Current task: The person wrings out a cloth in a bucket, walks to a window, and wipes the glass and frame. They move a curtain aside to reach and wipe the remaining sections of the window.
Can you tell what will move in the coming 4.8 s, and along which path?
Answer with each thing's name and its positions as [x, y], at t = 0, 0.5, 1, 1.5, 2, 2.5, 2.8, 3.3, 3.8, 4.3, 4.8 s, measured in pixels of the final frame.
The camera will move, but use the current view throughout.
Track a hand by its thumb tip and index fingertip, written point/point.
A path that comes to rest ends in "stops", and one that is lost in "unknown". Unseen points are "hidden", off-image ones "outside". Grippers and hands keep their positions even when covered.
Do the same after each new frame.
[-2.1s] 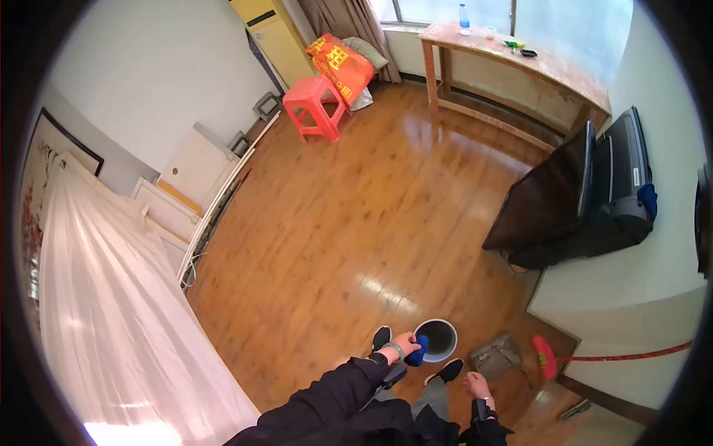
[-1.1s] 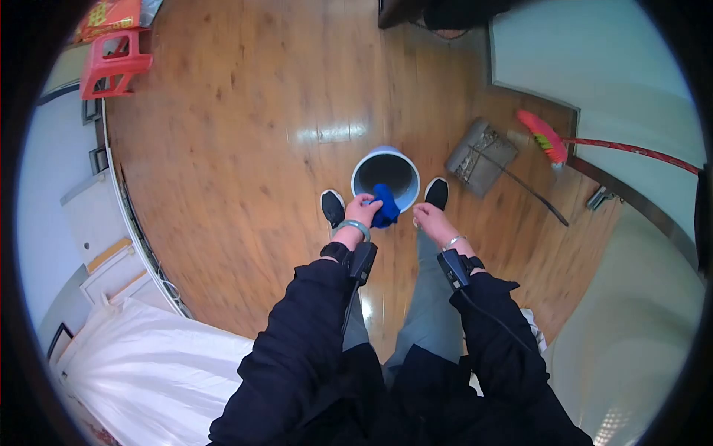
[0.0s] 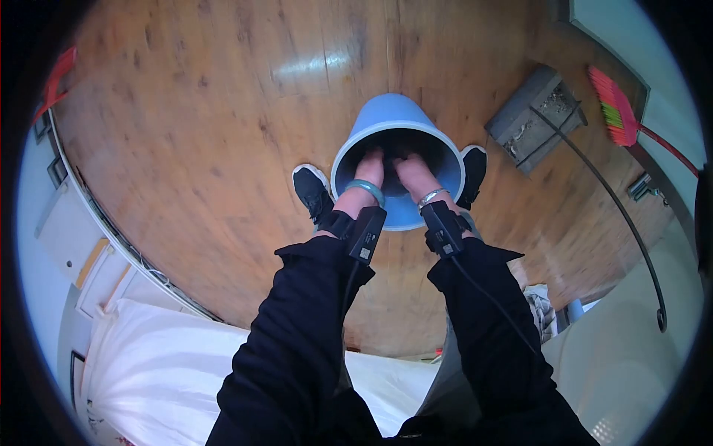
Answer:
blue cloth: [381, 183] [377, 197] [400, 172] [385, 161] [390, 176] [403, 179] [392, 181] [397, 162] [409, 188] [413, 202] [404, 218]
left hand: [377, 143]/[381, 149] [378, 155]/[384, 157] [367, 149]/[384, 155] [369, 146]/[376, 150] [384, 149]/[401, 158] [389, 147]/[407, 160] [368, 151]/[388, 160] [381, 146]/[387, 159] [389, 176]/[394, 174] [406, 216]/[401, 194] [400, 162]/[431, 160]
right hand: [391, 159]/[392, 153] [378, 224]/[369, 221] [422, 173]/[426, 167] [385, 166]/[389, 147] [392, 199]/[394, 191] [396, 216]/[400, 207] [404, 168]/[409, 164] [413, 158]/[417, 151] [436, 207]/[446, 182] [410, 199]/[402, 197] [417, 204]/[387, 215]

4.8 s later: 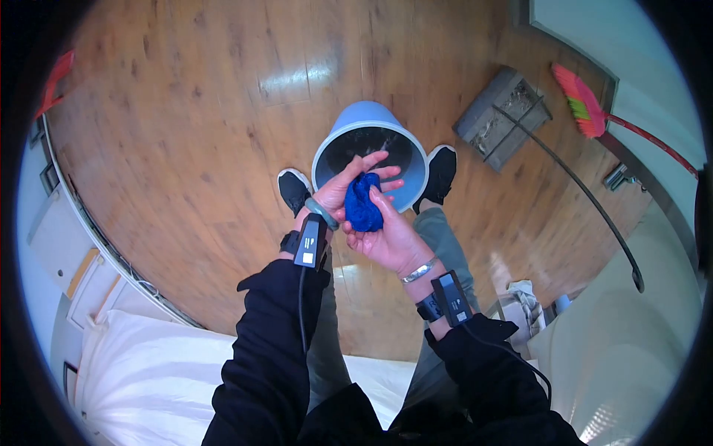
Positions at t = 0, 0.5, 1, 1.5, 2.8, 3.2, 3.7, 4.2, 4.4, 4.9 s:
blue cloth: [362, 203] [364, 207] [363, 212] [362, 218] hidden hidden [373, 208] [376, 248] [383, 273] [419, 328]
left hand: [355, 156]/[384, 154] [389, 164]/[396, 169] [365, 153]/[361, 156] [344, 144]/[391, 165] [372, 157]/[374, 163] [363, 155]/[361, 157] [362, 170]/[358, 181] [358, 194]/[364, 221] [366, 218]/[372, 241] [405, 312]/[407, 295]
right hand: [372, 190]/[347, 201] [346, 208]/[346, 212] [353, 201]/[365, 189] [355, 223]/[338, 227] [342, 215]/[349, 201] [345, 216]/[353, 196] [363, 231]/[382, 205] [366, 273]/[366, 239] [373, 300]/[369, 264] [419, 353]/[408, 322]

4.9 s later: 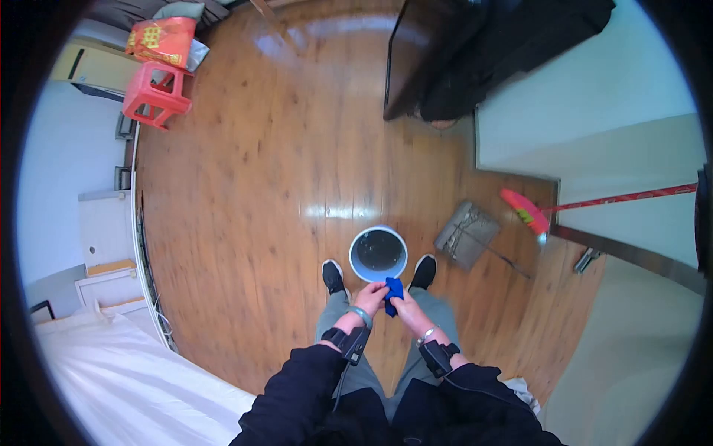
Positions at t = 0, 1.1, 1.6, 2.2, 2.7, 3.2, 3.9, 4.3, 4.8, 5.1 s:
blue cloth: [393, 294] [384, 331] [385, 325] [311, 321] [202, 310] [157, 341] [100, 179] [138, 42] outside outside
left hand: [387, 285]/[389, 283] [333, 312]/[348, 327] [360, 341]/[374, 316] [259, 311]/[262, 306] [220, 295]/[224, 288] [177, 315]/[185, 305] [124, 161]/[137, 158] [145, 30]/[163, 18] outside outside
right hand: [392, 298]/[388, 288] [382, 330]/[376, 312] [385, 332]/[370, 315] [373, 320]/[359, 304] [148, 349]/[151, 329] [123, 375]/[127, 358] [64, 179]/[69, 191] [148, 28]/[135, 43] outside outside

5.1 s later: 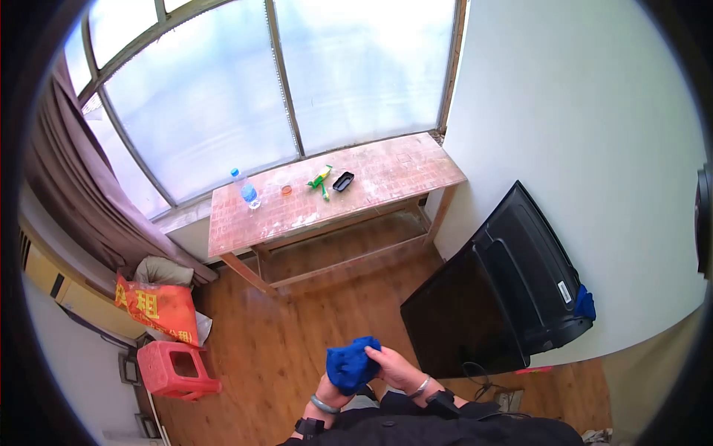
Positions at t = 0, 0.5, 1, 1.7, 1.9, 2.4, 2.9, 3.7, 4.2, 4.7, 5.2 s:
blue cloth: [352, 363] [353, 270] [363, 204] [333, 157] [319, 137] [320, 122] [358, 100] [375, 18] [419, 19] [438, 69] [442, 23]
left hand: [337, 356]/[361, 350] [322, 254]/[349, 253] [352, 196]/[365, 198] [330, 161]/[334, 160] [316, 137]/[321, 135] [316, 125]/[318, 125] [344, 76]/[343, 74] unknown
right hand: [368, 349]/[356, 352] [380, 259]/[376, 260] [372, 202]/[368, 203] [340, 149]/[337, 148] [329, 132]/[326, 135] [326, 118]/[323, 120] [365, 95]/[359, 98] [370, 26]/[373, 17] [416, 21]/[422, 16] [440, 60]/[440, 66] [438, 19]/[444, 22]

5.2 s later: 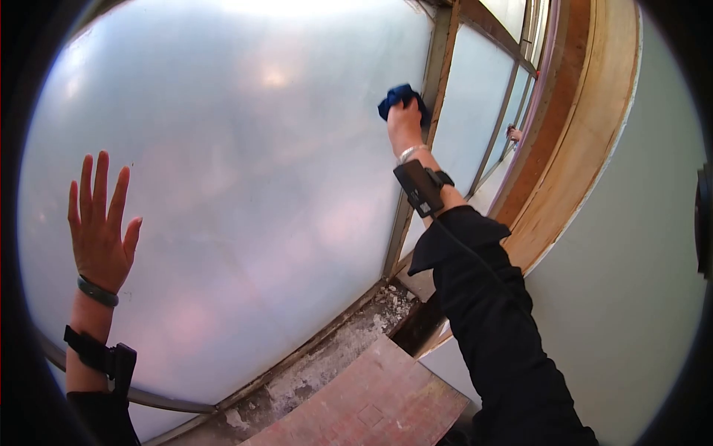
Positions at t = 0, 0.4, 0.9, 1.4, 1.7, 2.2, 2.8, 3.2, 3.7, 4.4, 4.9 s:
blue cloth: [402, 103] [404, 37] outside [288, 20] [401, 85] [292, 15] hidden hidden [101, 129] hidden [55, 325]
right hand: [396, 94]/[404, 97] [389, 36]/[410, 28] [332, 4]/outside [276, 46]/[284, 9] [391, 84]/[406, 75] [267, 28]/outside unknown

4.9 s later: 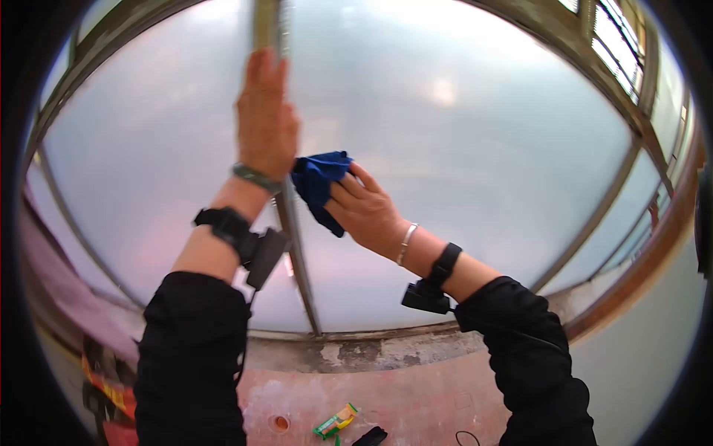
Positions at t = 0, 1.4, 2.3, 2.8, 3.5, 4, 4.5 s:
blue cloth: [321, 185] [474, 138] [547, 176] [584, 208] [580, 230] [555, 251] [543, 234]
left hand: [285, 103]/[287, 56] [298, 99]/[305, 56] [310, 110]/[295, 60] unknown
right hand: [339, 207]/[328, 199] [455, 163]/[459, 139] [535, 190]/[546, 172] [575, 211]/[589, 203] [574, 227]/[585, 224] [555, 248]/[560, 249] [544, 231]/[552, 230]

